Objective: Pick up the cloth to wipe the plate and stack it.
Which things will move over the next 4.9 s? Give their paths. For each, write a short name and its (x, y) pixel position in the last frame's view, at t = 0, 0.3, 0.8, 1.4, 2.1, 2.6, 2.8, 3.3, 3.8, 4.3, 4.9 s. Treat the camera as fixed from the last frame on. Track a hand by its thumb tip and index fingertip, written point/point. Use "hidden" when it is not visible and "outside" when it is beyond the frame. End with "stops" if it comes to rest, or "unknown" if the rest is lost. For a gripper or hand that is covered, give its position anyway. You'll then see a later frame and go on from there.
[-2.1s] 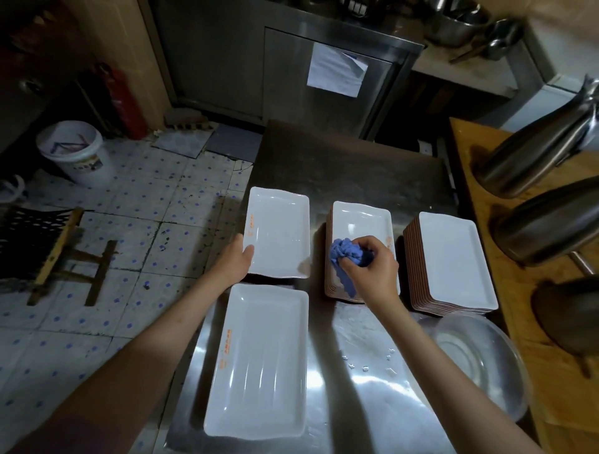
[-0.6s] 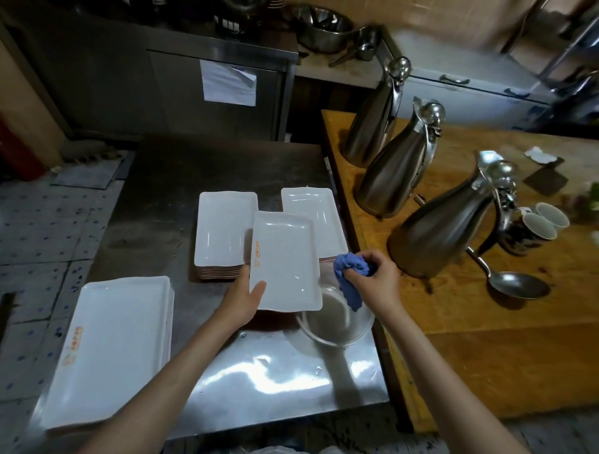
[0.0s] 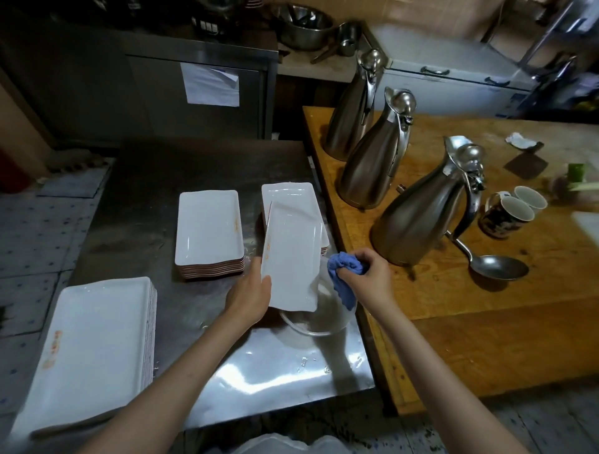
blue cloth: (343, 275) (345, 278) (345, 280) (336, 263) (313, 271) (323, 230) (330, 219) (324, 221) (304, 218) (282, 251) (281, 286)
white rectangular plate: (292, 256) (304, 248) (320, 245) (294, 247) (291, 244) (302, 250) (305, 252) (305, 257) (310, 267) (302, 253) (292, 249)
left hand: (265, 274)/(262, 263) (271, 263)/(270, 251) (272, 280)/(282, 253) (270, 267)/(271, 254) (265, 265)/(267, 253) (271, 269)/(273, 252) (274, 269)/(278, 252) (273, 271)/(280, 256) (280, 272)/(283, 254) (279, 267)/(279, 248) (265, 263)/(267, 253)
right hand: (339, 269)/(344, 260) (341, 271)/(347, 263) (340, 273)/(345, 265) (330, 265)/(337, 252) (322, 278)/(318, 268) (323, 233)/(327, 219) (331, 219)/(336, 208) (331, 218)/(330, 207) (312, 219)/(308, 209) (295, 248)/(285, 244) (293, 282)/(282, 279)

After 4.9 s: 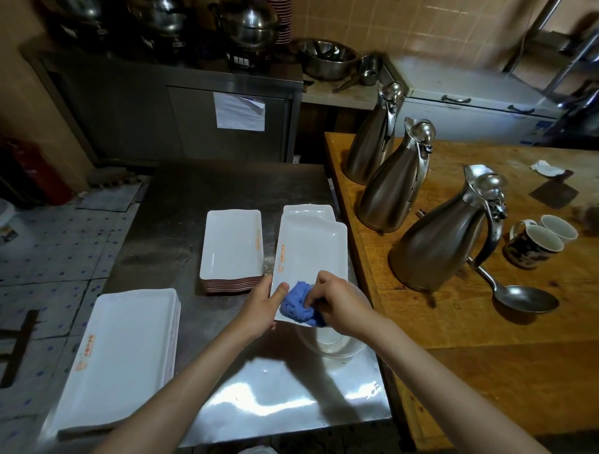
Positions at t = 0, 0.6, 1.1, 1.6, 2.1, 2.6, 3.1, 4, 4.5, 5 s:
blue cloth: (299, 304) (311, 285) (309, 273) (319, 230) (327, 243) (334, 257) (275, 270) (190, 301) (181, 321) (152, 340)
white rectangular plate: (311, 269) (302, 260) (306, 261) (309, 267) (306, 270) (287, 263) (226, 277) (137, 339) (122, 348) (120, 351)
left hand: (284, 281)/(287, 272) (278, 280)/(277, 265) (278, 281)/(277, 264) (281, 288)/(283, 272) (279, 289)/(279, 274) (262, 283)/(263, 270) (196, 302)/(196, 286) (99, 368)/(105, 348) (86, 377)/(74, 355) (93, 381)/(68, 348)
right hand: (312, 301)/(301, 298) (326, 292)/(316, 281) (320, 292)/(315, 273) (329, 237)/(326, 229) (339, 243)/(334, 233) (348, 261)/(341, 250) (289, 270)/(284, 262) (207, 301)/(197, 292) (195, 319)/(186, 311) (146, 363)/(143, 334)

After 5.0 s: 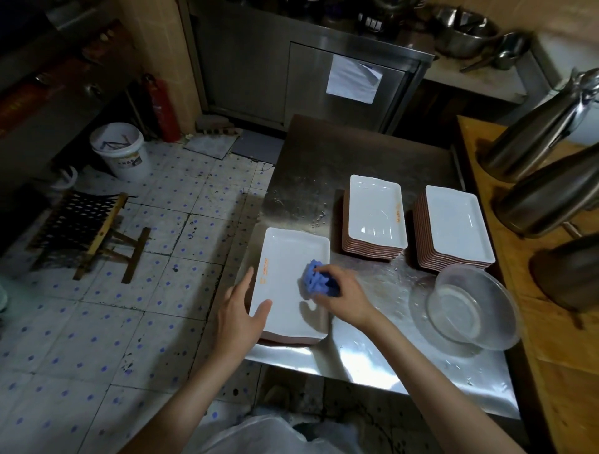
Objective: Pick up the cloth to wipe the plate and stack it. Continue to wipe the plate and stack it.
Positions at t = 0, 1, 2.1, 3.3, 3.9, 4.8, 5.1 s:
blue cloth: (319, 280) (316, 288) (321, 218) (326, 245) (328, 229) (395, 255) (423, 240)
white rectangular plate: (292, 282) (292, 278) (303, 203) (304, 198) (308, 184) stops
stack of white rectangular plates: (291, 291) (293, 287) (303, 212) (303, 207) (307, 193) stops
left hand: (271, 300)/(251, 267) (285, 336)/(262, 277) (295, 248)/(280, 203) (289, 231)/(276, 210) (295, 215)/(282, 196) (343, 241)/(333, 238) (359, 229)/(345, 227)
right hand: (313, 298)/(312, 273) (302, 339)/(315, 278) (313, 253)/(321, 211) (313, 241)/(329, 235) (314, 225)/(328, 222) (381, 259)/(390, 253) (406, 247)/(416, 236)

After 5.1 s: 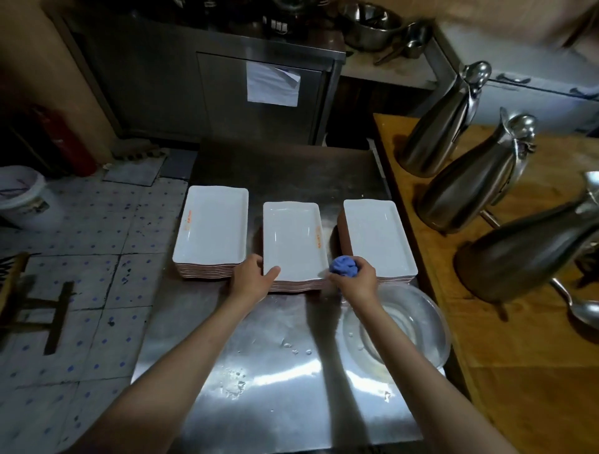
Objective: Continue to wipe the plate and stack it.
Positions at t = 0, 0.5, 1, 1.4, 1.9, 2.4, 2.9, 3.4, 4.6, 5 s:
blue cloth: (343, 267) (321, 259) (342, 270) (350, 276) (380, 293) (419, 300) (445, 300) (449, 306) (432, 301) (416, 306)
white rectangular plate: (295, 241) (295, 241) (293, 245) (294, 249) (295, 252) (334, 263) (371, 274) (386, 275) (386, 262) (389, 263)
left hand: (276, 266)/(264, 265) (275, 270)/(269, 270) (267, 269)/(260, 268) (275, 275)/(271, 277) (274, 278)/(275, 274) (311, 293)/(312, 286) (343, 302)/(344, 292) (350, 300)/(353, 294) (358, 290)/(358, 279) (373, 295)/(373, 283)
right hand: (328, 278)/(336, 264) (329, 265)/(329, 254) (336, 271)/(343, 274) (338, 286)/(357, 272) (364, 299)/(391, 282) (408, 307)/(429, 286) (442, 305)/(451, 287) (445, 309)/(459, 292) (427, 309)/(438, 291) (420, 316)/(415, 302)

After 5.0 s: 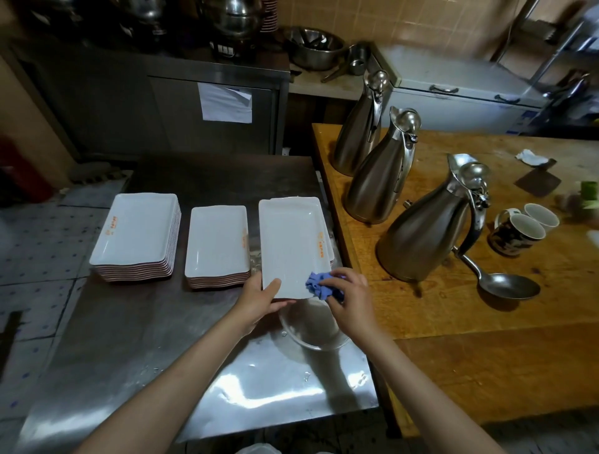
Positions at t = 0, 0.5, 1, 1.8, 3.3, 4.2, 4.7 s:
blue cloth: (322, 286) (324, 252) (326, 216) (310, 214) (294, 283) (306, 248) (294, 227)
white rectangular plate: (296, 248) (302, 249) (301, 254) (290, 254) (284, 250) (286, 261) (295, 266)
left hand: (279, 278)/(281, 268) (284, 281)/(289, 271) (285, 286)/(289, 277) (270, 287)/(277, 276) (261, 285)/(264, 273) (270, 296)/(273, 283) (278, 298)/(281, 285)
right hand: (326, 295)/(320, 282) (333, 257)/(330, 246) (330, 220)/(334, 208) (319, 218)/(316, 205) (303, 291)/(291, 278) (318, 255)/(315, 242) (305, 231)/(300, 217)

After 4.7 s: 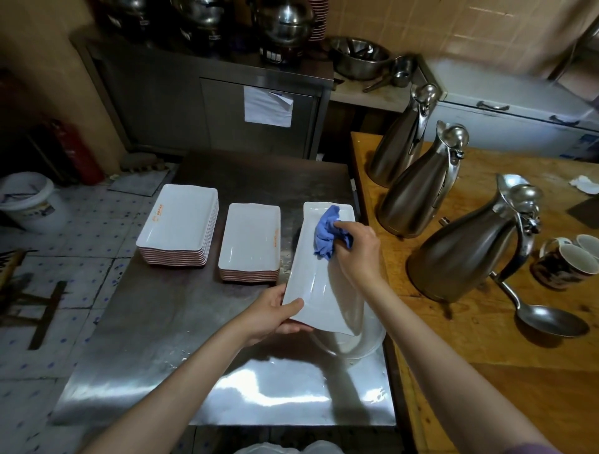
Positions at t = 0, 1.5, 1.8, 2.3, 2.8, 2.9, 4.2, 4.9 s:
blue cloth: (328, 232) (301, 284) (276, 284) (241, 287) (227, 290) (225, 292) (235, 283) (279, 282)
white rectangular plate: (326, 271) (264, 275) (227, 294) (186, 315) (180, 333) (179, 334) (148, 344) (151, 345)
left hand: (306, 300)/(309, 287) (246, 307)/(249, 297) (206, 329)/(210, 318) (160, 352)/(164, 341) (151, 367)/(152, 357) (151, 369)/(148, 360) (183, 322)/(176, 311) (232, 256)/(218, 254)
right hand: (339, 237)/(336, 223) (314, 290)/(309, 285) (288, 288)/(285, 283) (251, 288)/(249, 284) (235, 292)/(233, 286) (234, 293)/(232, 288) (246, 285)/(243, 280) (287, 282)/(279, 274)

